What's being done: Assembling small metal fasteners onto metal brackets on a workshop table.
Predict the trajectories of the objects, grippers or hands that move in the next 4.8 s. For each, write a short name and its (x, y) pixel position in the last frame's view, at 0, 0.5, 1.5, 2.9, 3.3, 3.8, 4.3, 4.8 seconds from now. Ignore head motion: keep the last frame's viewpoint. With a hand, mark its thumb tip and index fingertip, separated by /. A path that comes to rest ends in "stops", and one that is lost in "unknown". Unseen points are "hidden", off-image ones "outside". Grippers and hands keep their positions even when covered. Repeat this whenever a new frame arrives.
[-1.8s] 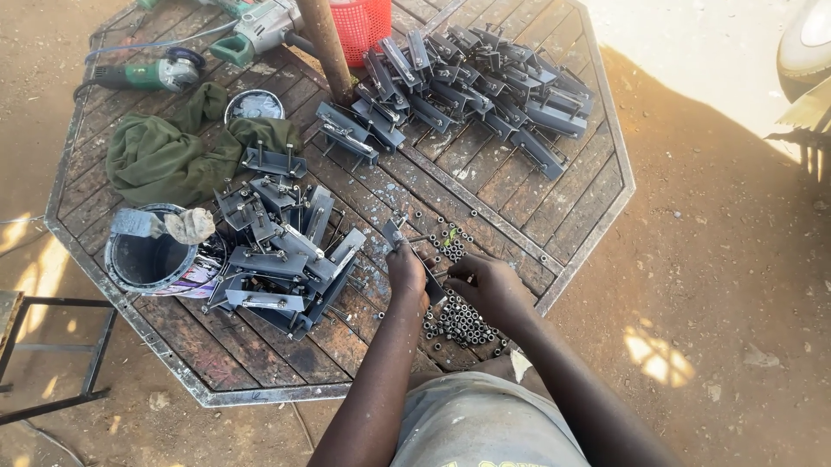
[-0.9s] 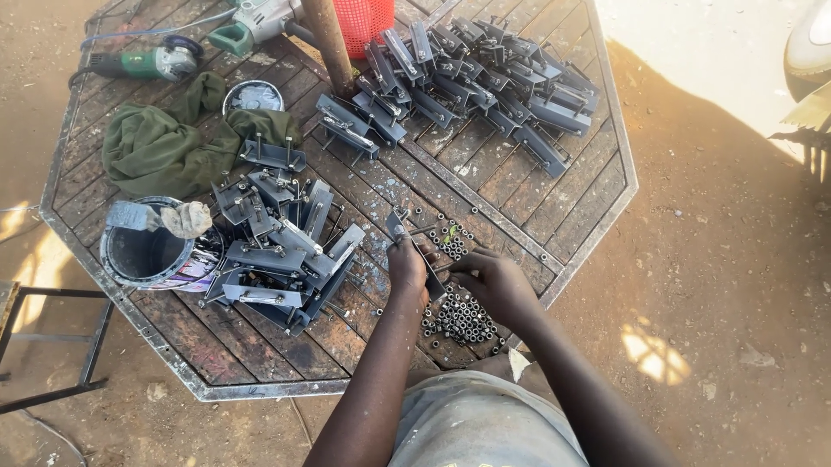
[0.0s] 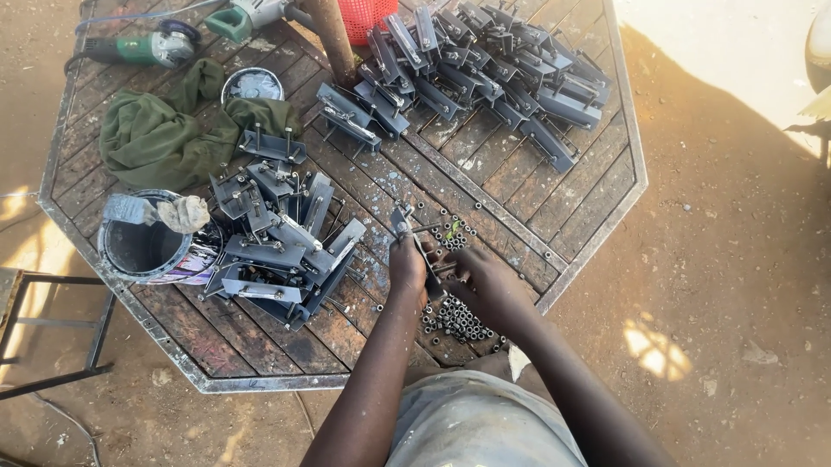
gray metal bracket with bolts: (417, 254) (408, 268) (410, 264) (407, 268) (427, 268) (439, 268) stops
small steel hex nut: (454, 265) (447, 274) (449, 274) (446, 277) (462, 280) (475, 295) stops
small steel hex nut: hidden hidden hidden hidden (478, 267) (477, 247) stops
left hand: (403, 235)/(414, 239) (391, 248)/(406, 251) (402, 249)/(414, 248) (397, 248)/(405, 251) (411, 246)/(434, 252) (429, 244)/(451, 262) (435, 244)/(446, 251) (432, 241)/(448, 251)
right hand: (444, 281)/(445, 264) (487, 307)/(494, 295) (476, 303)/(471, 299) (479, 293)/(481, 281) (480, 272)/(475, 263) (476, 255)/(475, 239) (484, 248)/(480, 251) (475, 254)/(475, 245)

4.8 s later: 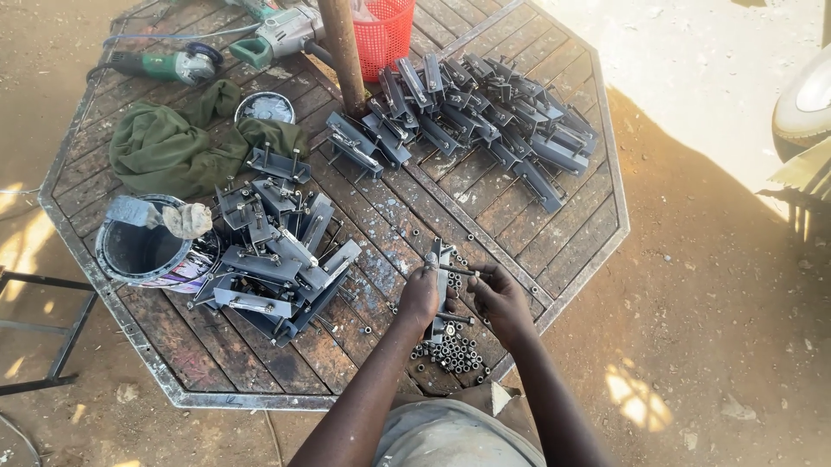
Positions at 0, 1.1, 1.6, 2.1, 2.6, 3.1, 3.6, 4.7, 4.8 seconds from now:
left hand: (430, 263)/(443, 274) (436, 260)/(453, 275) (433, 261)/(449, 272) (437, 266)/(450, 277) (440, 264)/(450, 281) (448, 266)/(455, 282) (445, 265)/(453, 280) stops
right hand: (470, 278)/(470, 270) (494, 256)/(481, 275) (489, 284)/(490, 274) (508, 266)/(497, 261) (493, 251)/(485, 256) (467, 263)/(474, 252) (467, 259)/(467, 245) (471, 256)/(477, 238) (471, 257)/(472, 244)

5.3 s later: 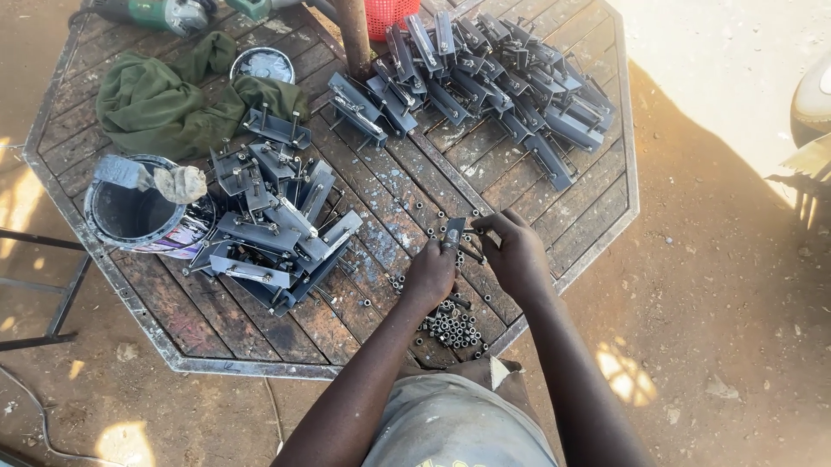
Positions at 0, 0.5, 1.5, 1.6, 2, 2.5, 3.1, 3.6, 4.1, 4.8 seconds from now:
gray metal bracket with bolts: (448, 257) (448, 254) (453, 242) (454, 241) (460, 239) (466, 242) (460, 238) (451, 246) (473, 263) (512, 261)
small steel hex nut: (480, 259) (479, 257) (475, 242) (478, 241) (485, 241) (486, 244) (486, 239) (478, 246) hidden hidden
left hand: (447, 237)/(446, 249) (449, 232)/(445, 252) (455, 230)/(443, 237) (456, 228)/(445, 234) (464, 224)/(452, 233) (470, 232)/(454, 233) (464, 228)/(451, 232) (455, 231)/(447, 243) (467, 213)/(471, 240) (496, 222)/(501, 217)
right hand: (479, 238)/(473, 224) (477, 239)/(477, 223) (477, 215)/(481, 227) (481, 216)/(478, 230) (484, 219)/(494, 224) (498, 217)/(493, 242) (483, 219)/(489, 223) (507, 239)/(498, 230) (486, 227)/(498, 221) (531, 208)/(525, 222)

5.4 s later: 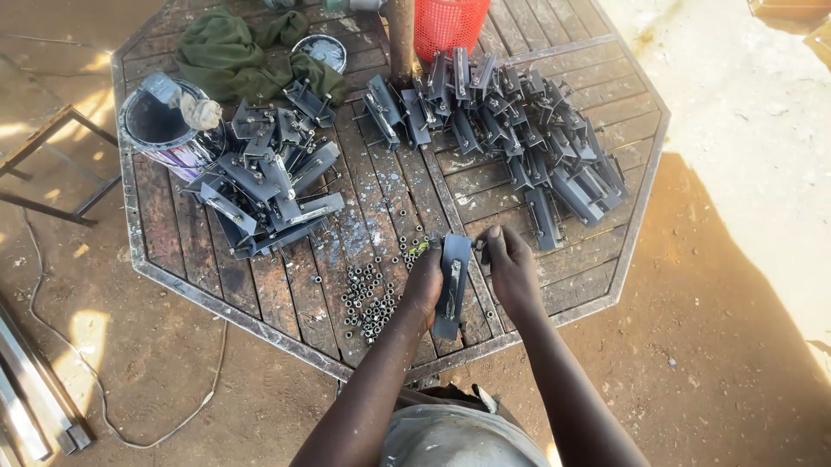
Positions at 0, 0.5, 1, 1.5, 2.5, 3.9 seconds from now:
gray metal bracket with bolts: (451, 285) (452, 287) (460, 295) (461, 292) (460, 297) (389, 274)
left hand: (445, 252)/(456, 263) (450, 256)/(458, 266) (460, 264)/(469, 273) (459, 264)/(466, 272) (460, 269)/(468, 279) (390, 229)/(400, 236)
right hand: (494, 226)/(475, 241) (469, 253)/(472, 241) (484, 248)/(493, 234) (486, 263)/(492, 251) (491, 255)/(497, 242) (416, 299)/(415, 290)

